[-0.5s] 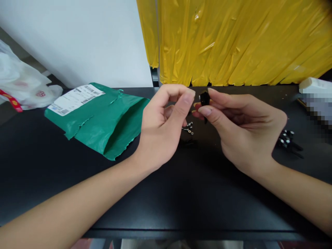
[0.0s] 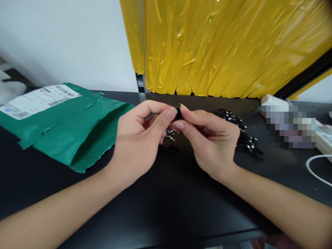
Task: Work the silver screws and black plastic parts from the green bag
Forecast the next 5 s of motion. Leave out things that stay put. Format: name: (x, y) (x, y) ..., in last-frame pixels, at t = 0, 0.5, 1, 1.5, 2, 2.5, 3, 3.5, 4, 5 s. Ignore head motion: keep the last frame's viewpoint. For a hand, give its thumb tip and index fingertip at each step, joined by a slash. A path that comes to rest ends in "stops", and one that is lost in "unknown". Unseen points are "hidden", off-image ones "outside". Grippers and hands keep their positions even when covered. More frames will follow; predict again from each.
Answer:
left hand: (179, 109)/(177, 118) (182, 107)/(176, 108) (176, 102)/(175, 112) (181, 106)/(176, 116) (186, 107)/(177, 113) (189, 103)/(177, 116) (187, 104)/(177, 119) (180, 104)/(176, 119) (182, 110)/(176, 118) (185, 109)/(176, 119)
right hand: (177, 127)/(185, 110) (176, 123)/(183, 107) (178, 122)/(185, 107) stops

